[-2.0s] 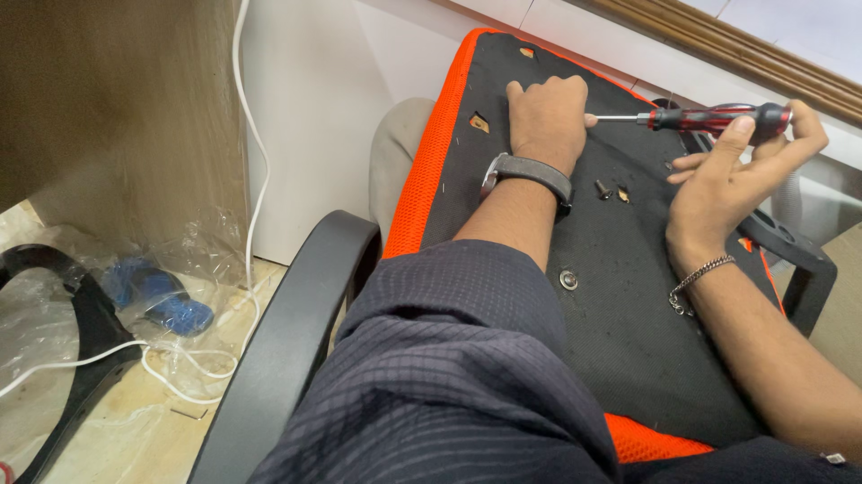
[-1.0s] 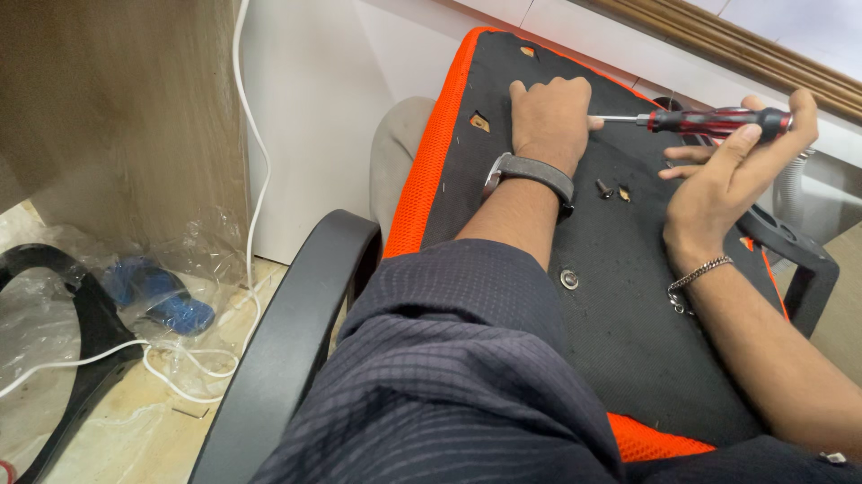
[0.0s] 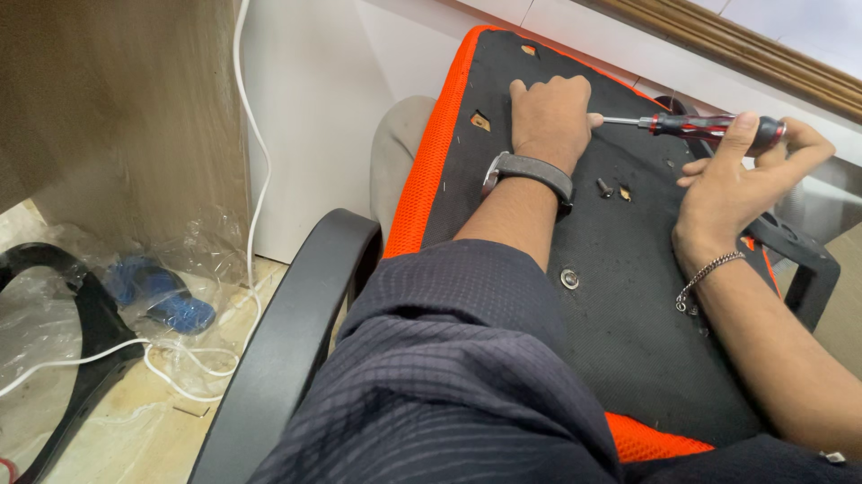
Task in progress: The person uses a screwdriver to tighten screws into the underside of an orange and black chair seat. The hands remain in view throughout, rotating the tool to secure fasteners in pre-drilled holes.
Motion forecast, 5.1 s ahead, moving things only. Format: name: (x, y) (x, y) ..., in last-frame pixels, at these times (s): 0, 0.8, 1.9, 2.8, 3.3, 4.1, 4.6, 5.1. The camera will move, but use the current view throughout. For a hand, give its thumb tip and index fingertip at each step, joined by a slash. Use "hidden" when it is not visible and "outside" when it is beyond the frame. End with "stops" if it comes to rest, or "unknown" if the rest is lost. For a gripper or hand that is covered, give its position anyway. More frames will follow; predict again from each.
red and black screwdriver: (694, 126) (692, 128) (714, 131) (715, 134) (735, 145) (731, 150) (724, 130) (742, 127)
left hand: (595, 120)/(577, 115) (583, 121)/(581, 106) (602, 121)/(595, 117) (591, 119)/(596, 119) (606, 128)/(610, 130) (615, 156)/(595, 119) (616, 156)/(605, 129) (610, 142)/(607, 134)
right hand: (746, 130)/(773, 127) (749, 134)/(778, 124) (779, 143)/(815, 129) (782, 150)/(821, 128) (807, 163)/(853, 142) (801, 165)/(839, 156) (789, 144)/(826, 135) (823, 128)/(823, 128)

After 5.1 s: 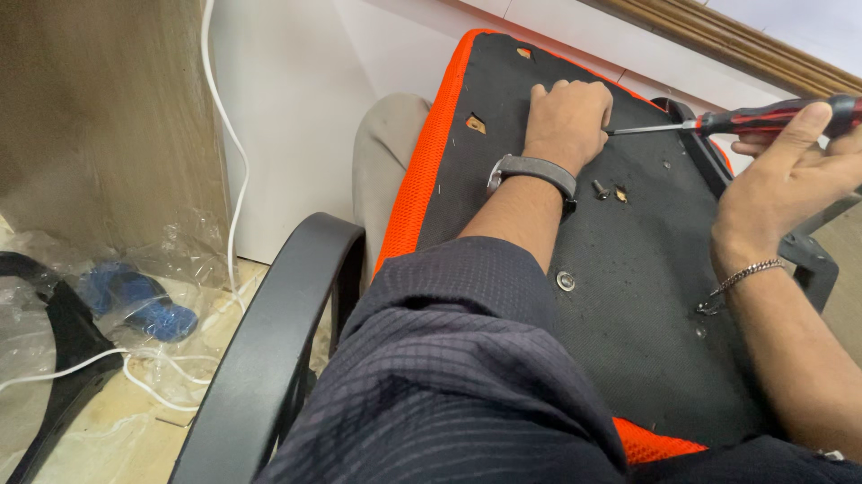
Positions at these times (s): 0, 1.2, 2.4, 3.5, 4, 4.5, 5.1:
red and black screwdriver: (731, 122) (715, 99) (711, 116) (707, 136) (707, 140) (708, 142) (711, 128)
orange and black chair seat: (583, 242) (597, 261) (611, 255) stops
left hand: (603, 137)/(599, 129) (514, 95)/(461, 79) (588, 130)/(591, 121) (602, 134)/(597, 123) (615, 138)/(603, 130) stops
right hand: (810, 123)/(809, 123) (799, 73)/(770, 84) (768, 112)/(807, 101) (771, 140)/(802, 115) (764, 143)/(787, 126) (762, 164)/(795, 125) (765, 159)/(823, 118)

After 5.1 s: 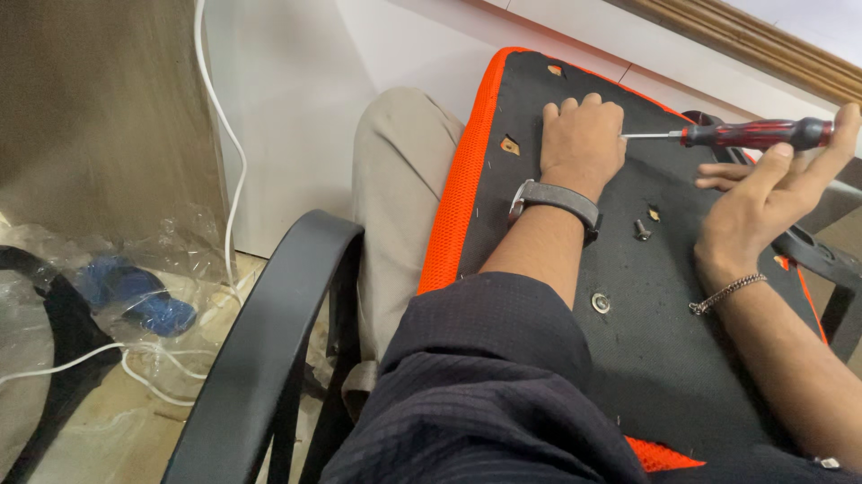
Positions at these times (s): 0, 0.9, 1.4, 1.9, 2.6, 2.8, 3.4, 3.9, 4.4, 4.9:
right hand: (781, 167)/(843, 128) (781, 158)/(817, 136) (772, 168)/(831, 130) (786, 159)/(828, 147) (775, 162)/(814, 148) (777, 162)/(812, 145) (764, 168)/(822, 137) (776, 170)/(821, 133) (778, 163)/(808, 135) (771, 174)/(822, 133)

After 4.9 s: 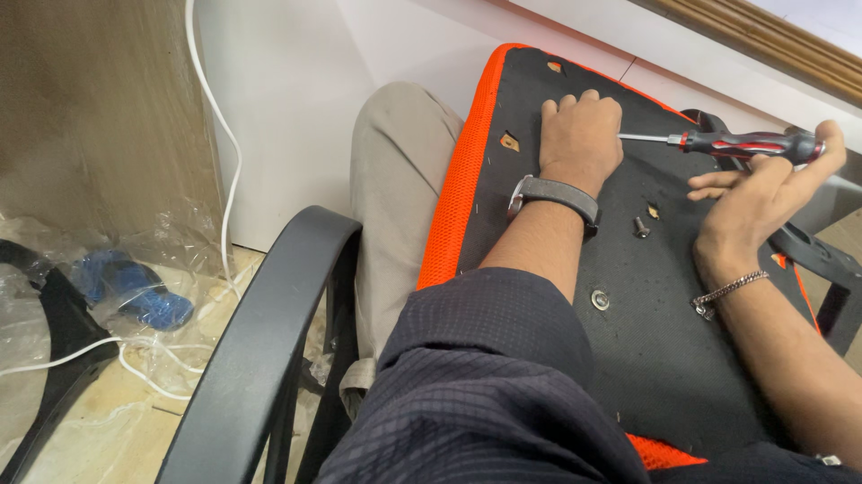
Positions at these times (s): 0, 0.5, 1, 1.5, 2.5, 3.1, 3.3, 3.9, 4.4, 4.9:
right hand: (770, 172)/(822, 132) (770, 167)/(822, 129) (763, 155)/(806, 140) (759, 167)/(821, 140) (767, 162)/(815, 142) (762, 177)/(812, 144) (763, 176)/(815, 141) (771, 172)/(823, 141) (767, 176)/(824, 140) (780, 170)/(819, 131)

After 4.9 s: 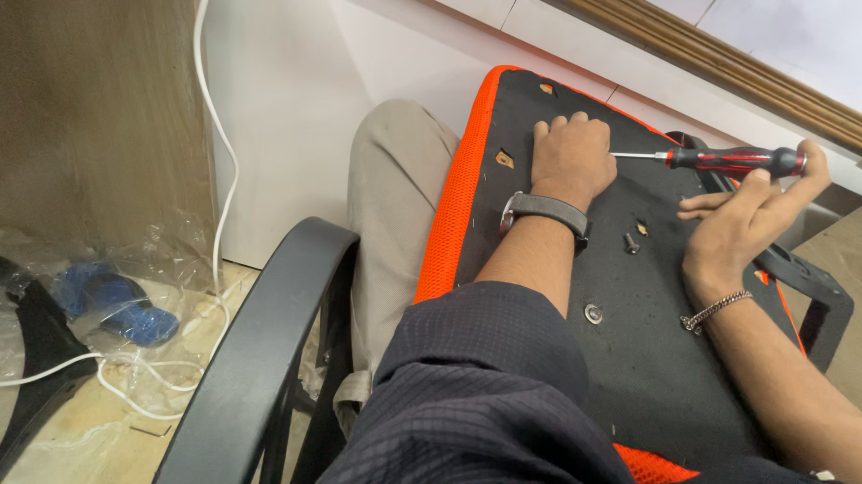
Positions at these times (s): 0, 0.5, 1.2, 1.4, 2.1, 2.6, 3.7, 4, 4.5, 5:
right hand: (762, 186)/(797, 150) (761, 181)/(798, 155) (737, 179)/(805, 156) (739, 171)/(793, 158) (752, 186)/(787, 159) (749, 196)/(796, 150) (749, 199)/(793, 151) (754, 180)/(782, 157) (756, 194)/(791, 154) (757, 183)/(797, 150)

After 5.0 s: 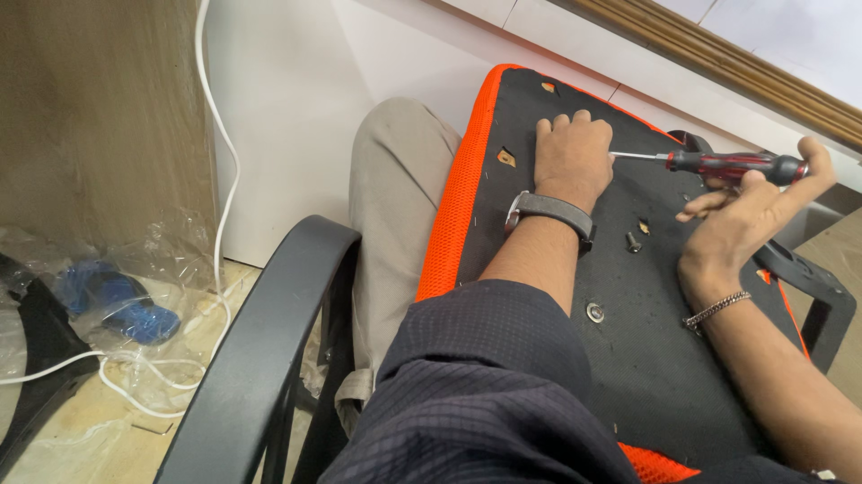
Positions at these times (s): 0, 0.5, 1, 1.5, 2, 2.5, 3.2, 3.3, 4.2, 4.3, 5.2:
left hand: (611, 160)/(600, 148) (610, 161)/(600, 147) (620, 162)/(590, 115) (615, 160)/(603, 126) (610, 162)/(615, 157) (611, 163)/(614, 157) unknown
right hand: (757, 183)/(797, 149) (755, 180)/(786, 160) (760, 177)/(808, 150) (765, 172)/(802, 152) (757, 181)/(796, 155) (759, 178)/(793, 156) (751, 166)/(779, 164) (750, 169)/(789, 160) (763, 175)/(800, 151) stops

